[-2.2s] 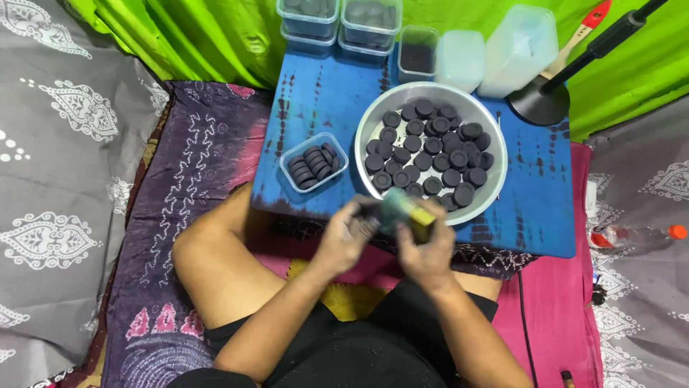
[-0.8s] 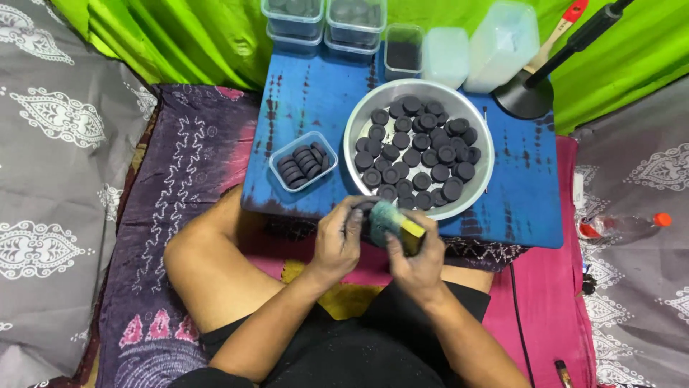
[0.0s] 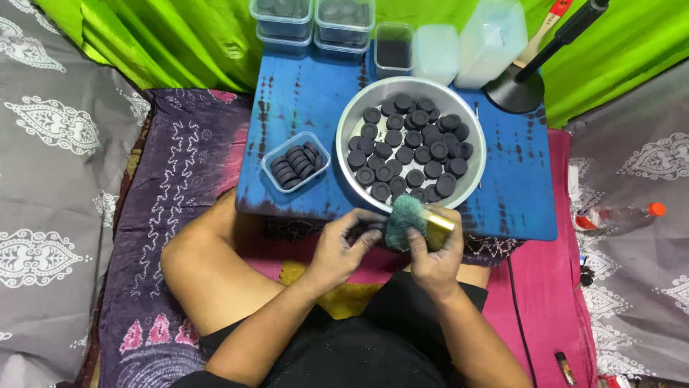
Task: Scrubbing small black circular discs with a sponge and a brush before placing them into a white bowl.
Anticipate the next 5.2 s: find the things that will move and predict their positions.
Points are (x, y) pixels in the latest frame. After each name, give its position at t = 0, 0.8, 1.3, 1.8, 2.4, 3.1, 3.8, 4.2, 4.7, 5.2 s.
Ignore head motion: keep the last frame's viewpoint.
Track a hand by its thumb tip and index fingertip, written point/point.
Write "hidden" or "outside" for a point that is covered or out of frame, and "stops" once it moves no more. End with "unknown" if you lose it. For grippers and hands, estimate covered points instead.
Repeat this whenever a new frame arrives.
gold brush with teal bristles: (422, 225) (398, 235) (430, 221) (411, 233) (412, 235) (422, 233) (427, 229) (407, 237) (429, 233) (409, 248)
handful of small black discs: (366, 230) (354, 209) (368, 225) (358, 214) (361, 219) (358, 229) (367, 229) (359, 219) (369, 233) (359, 230)
left hand: (384, 234)/(386, 221) (371, 211)/(367, 192) (389, 233)/(386, 214) (376, 218)/(371, 201) (383, 225)/(381, 208) (379, 237)/(375, 219) (385, 235)/(385, 214) (377, 222)/(375, 203) (387, 239)/(386, 219) (380, 233)/(379, 215)
right hand: (411, 228)/(429, 211) (386, 244)/(401, 227) (417, 223)/(436, 209) (396, 239)/(412, 225) (399, 241)/(414, 227) (408, 238)/(424, 225) (414, 233)/(429, 224) (396, 242)/(410, 231) (415, 237)/(432, 228) (398, 253)/(410, 244)

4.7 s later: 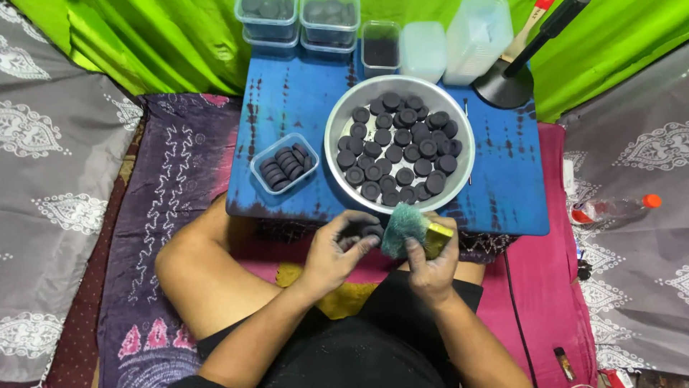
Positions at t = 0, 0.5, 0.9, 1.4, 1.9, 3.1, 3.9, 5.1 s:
gold brush with teal bristles: (421, 234) (401, 249) (418, 246) (391, 255) (416, 242) (414, 247) (396, 254) (412, 251)
handful of small black discs: (361, 235) (351, 232) (360, 239) (344, 236) (355, 247) (360, 240) (347, 230) (354, 237)
left hand: (379, 240)/(377, 221) (372, 235)/(370, 217) (378, 248)/(373, 228) (360, 240)/(358, 223) (377, 253)/(373, 234) (379, 247)/(376, 229) (368, 234)/(365, 212) (378, 241)/(366, 218)
right hand: (406, 238)/(423, 228) (391, 254)/(403, 245) (408, 250)/(422, 241) (382, 259)/(393, 253) (403, 247)/(415, 240) (402, 251)/(414, 241) (386, 259)/(398, 250) (400, 254)/(414, 244)

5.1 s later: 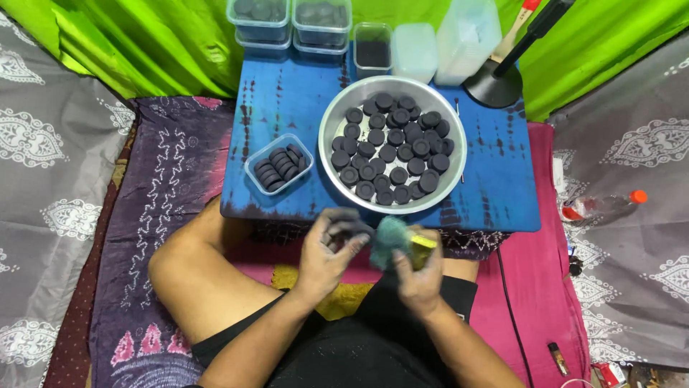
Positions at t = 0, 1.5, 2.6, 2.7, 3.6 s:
gold brush with teal bristles: (406, 247) (410, 225) (394, 188) (383, 210) (387, 214)
handful of small black discs: (349, 234) (370, 239) (344, 195) (341, 196) (340, 204)
left hand: (372, 237)/(360, 215) (381, 253)/(379, 229) (359, 203)/(355, 181) (355, 199)/(354, 181) (353, 212)/(354, 190)
right hand: (395, 250)/(408, 240) (383, 240)/(413, 213) (388, 193)/(400, 177) (373, 215)/(384, 199) (379, 224)/(394, 205)

